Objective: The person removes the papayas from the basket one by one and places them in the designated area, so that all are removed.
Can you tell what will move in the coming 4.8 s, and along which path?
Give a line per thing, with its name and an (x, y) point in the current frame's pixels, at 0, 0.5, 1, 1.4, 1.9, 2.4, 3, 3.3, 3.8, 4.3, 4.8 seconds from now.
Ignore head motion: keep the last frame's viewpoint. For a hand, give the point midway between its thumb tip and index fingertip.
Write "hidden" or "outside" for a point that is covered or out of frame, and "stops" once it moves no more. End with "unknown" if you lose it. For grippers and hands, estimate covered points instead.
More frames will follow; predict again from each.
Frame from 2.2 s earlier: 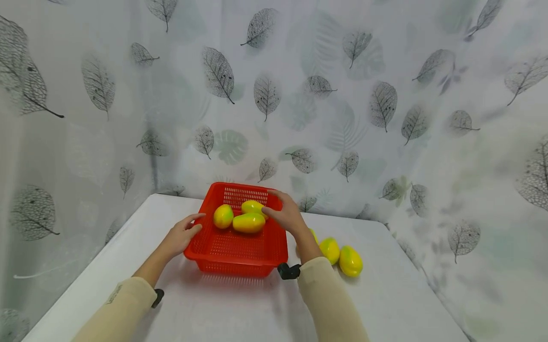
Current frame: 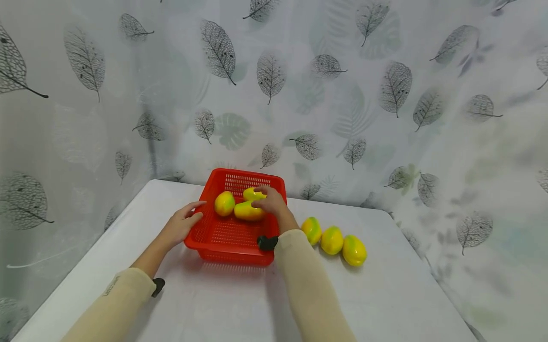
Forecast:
yellow papaya: (249, 211) (249, 211) (248, 211) (247, 213) (248, 212) (248, 206) (250, 203) (254, 201) (259, 201) (267, 202) (275, 203)
right hand: (255, 197) (253, 202) (252, 205) (252, 209) (252, 206) (252, 202) (254, 198) (259, 197) (265, 197) (273, 199) (282, 199)

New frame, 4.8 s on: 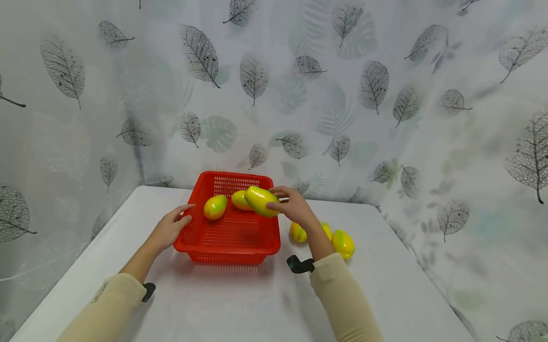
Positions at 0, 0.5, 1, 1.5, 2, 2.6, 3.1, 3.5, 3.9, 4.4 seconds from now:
yellow papaya: (262, 201) (273, 203) (283, 208) (291, 212) (293, 217) (296, 231) (298, 239) (299, 246) (299, 251) (301, 256)
right hand: (269, 198) (280, 200) (290, 204) (298, 207) (301, 214) (305, 227) (307, 236) (306, 243) (306, 248) (307, 252)

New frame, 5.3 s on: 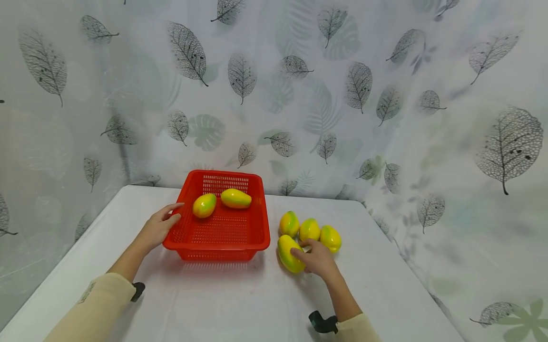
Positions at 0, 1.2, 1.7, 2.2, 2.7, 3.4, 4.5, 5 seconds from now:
right hand: (297, 249) (279, 222) (260, 205) (247, 189) (240, 179) (238, 181) (231, 190) (230, 194)

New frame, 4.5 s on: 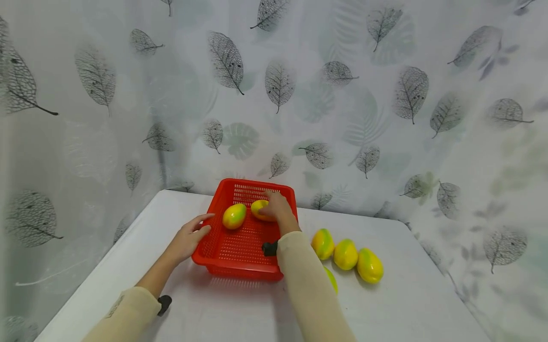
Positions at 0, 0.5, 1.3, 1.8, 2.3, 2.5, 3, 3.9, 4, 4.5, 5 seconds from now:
yellow papaya: (265, 211) (264, 210) (262, 210) (264, 203) (266, 197) (265, 196) (270, 199) (278, 203) (279, 205) (283, 207) (287, 211)
right hand: (262, 202) (261, 206) (264, 205) (267, 199) (269, 192) (268, 191) (273, 194) (281, 197) (282, 198) (286, 200) (291, 204)

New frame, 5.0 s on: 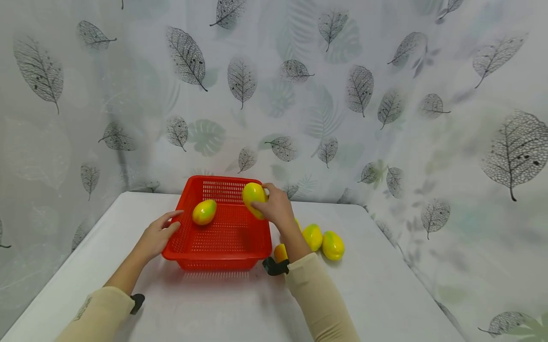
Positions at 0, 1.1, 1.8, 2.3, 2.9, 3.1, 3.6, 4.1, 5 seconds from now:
yellow papaya: (255, 200) (267, 204) (277, 209) (281, 212) (285, 217) (287, 219) (294, 224) (299, 231) (305, 240)
right hand: (259, 194) (272, 198) (281, 203) (285, 207) (290, 211) (293, 213) (300, 219) (305, 223) (311, 233)

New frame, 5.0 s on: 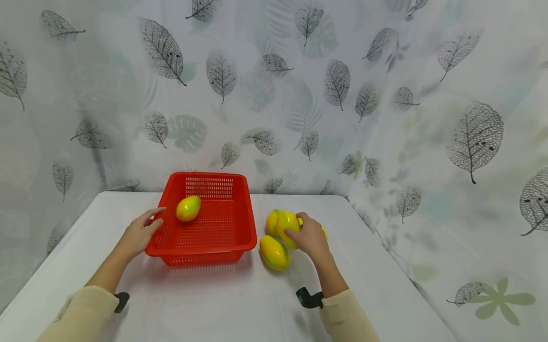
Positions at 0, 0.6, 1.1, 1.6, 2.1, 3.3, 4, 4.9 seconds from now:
yellow papaya: (289, 230) (293, 239) (295, 242) (297, 248) (295, 256) stops
right hand: (294, 223) (299, 232) (301, 234) (302, 240) (299, 248) (300, 243) (287, 228) (264, 215)

